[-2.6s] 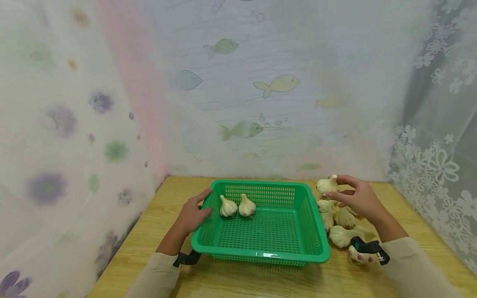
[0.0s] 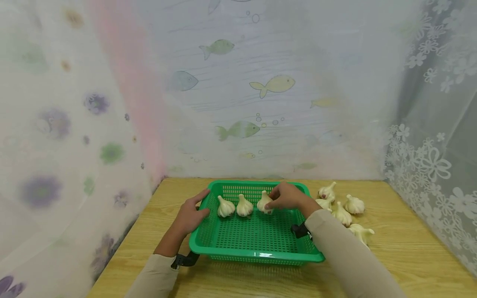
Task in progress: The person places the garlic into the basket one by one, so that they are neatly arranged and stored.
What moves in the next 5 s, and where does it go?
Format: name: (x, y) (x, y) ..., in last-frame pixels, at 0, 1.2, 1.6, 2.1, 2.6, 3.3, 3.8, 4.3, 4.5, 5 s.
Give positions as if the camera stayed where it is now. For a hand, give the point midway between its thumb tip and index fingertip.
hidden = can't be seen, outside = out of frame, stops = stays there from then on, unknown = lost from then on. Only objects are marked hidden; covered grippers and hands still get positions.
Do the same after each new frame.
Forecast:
right hand: (264, 203) (262, 208) (262, 209) (261, 201) (269, 193) (307, 192) (334, 193) (353, 205) (358, 210) (361, 218)

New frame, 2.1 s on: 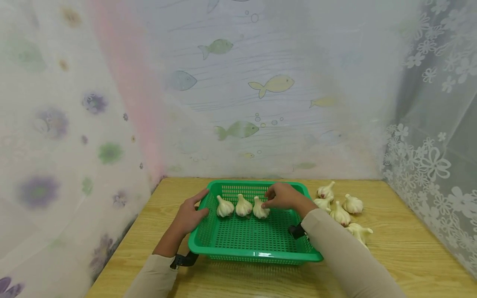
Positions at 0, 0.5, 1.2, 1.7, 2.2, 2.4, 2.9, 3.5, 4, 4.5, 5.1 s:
right hand: (261, 201) (268, 193) (306, 192) (334, 193) (352, 205) (357, 209) (360, 218) (358, 223) (357, 226) (357, 226) (359, 221)

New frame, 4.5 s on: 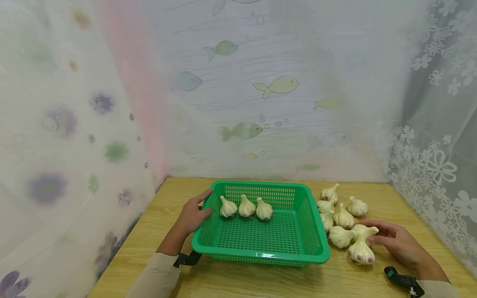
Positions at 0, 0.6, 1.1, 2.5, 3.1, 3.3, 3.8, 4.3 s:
white garlic bulb: (362, 233) (361, 229) (363, 221) (312, 187) (298, 184) (294, 184) (285, 188) (282, 194)
right hand: (361, 229) (363, 224) (365, 215) (313, 181) (299, 178) (295, 177) (284, 181) (280, 187)

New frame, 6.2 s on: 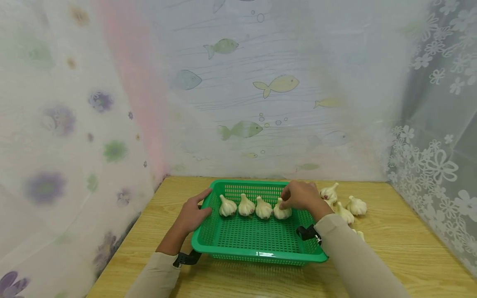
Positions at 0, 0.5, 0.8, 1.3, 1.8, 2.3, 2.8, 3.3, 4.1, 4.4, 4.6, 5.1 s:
right hand: (277, 205) (280, 212) (281, 213) (280, 214) (284, 212) (287, 214) (282, 213) (287, 195) (335, 202) (347, 214) (354, 222) (356, 231)

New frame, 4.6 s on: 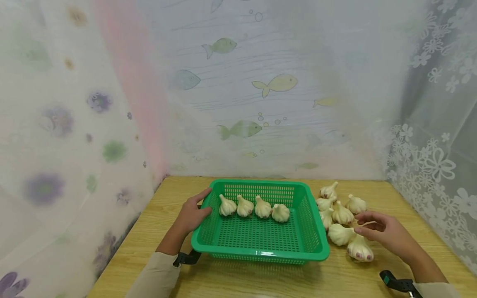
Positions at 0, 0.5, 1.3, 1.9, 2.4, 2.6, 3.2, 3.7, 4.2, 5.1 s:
white garlic bulb with purple spots: (360, 248) (360, 249) (360, 246) (359, 244) (360, 242) (360, 242) (363, 240) (364, 225) (340, 206) (297, 189)
right hand: (353, 220) (355, 230) unknown

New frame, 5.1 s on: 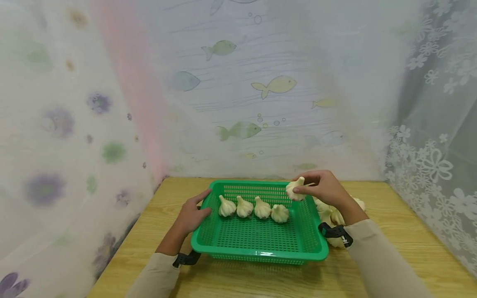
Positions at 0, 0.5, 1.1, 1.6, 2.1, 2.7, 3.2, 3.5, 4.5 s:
white garlic bulb with purple spots: (296, 190) (281, 191) (266, 192) (256, 197) (250, 200) (242, 206) (235, 213) (232, 216) (223, 224)
right hand: (291, 186) (275, 188) (262, 192) (253, 194) (247, 197) (238, 202) (232, 211) (230, 213) (221, 220)

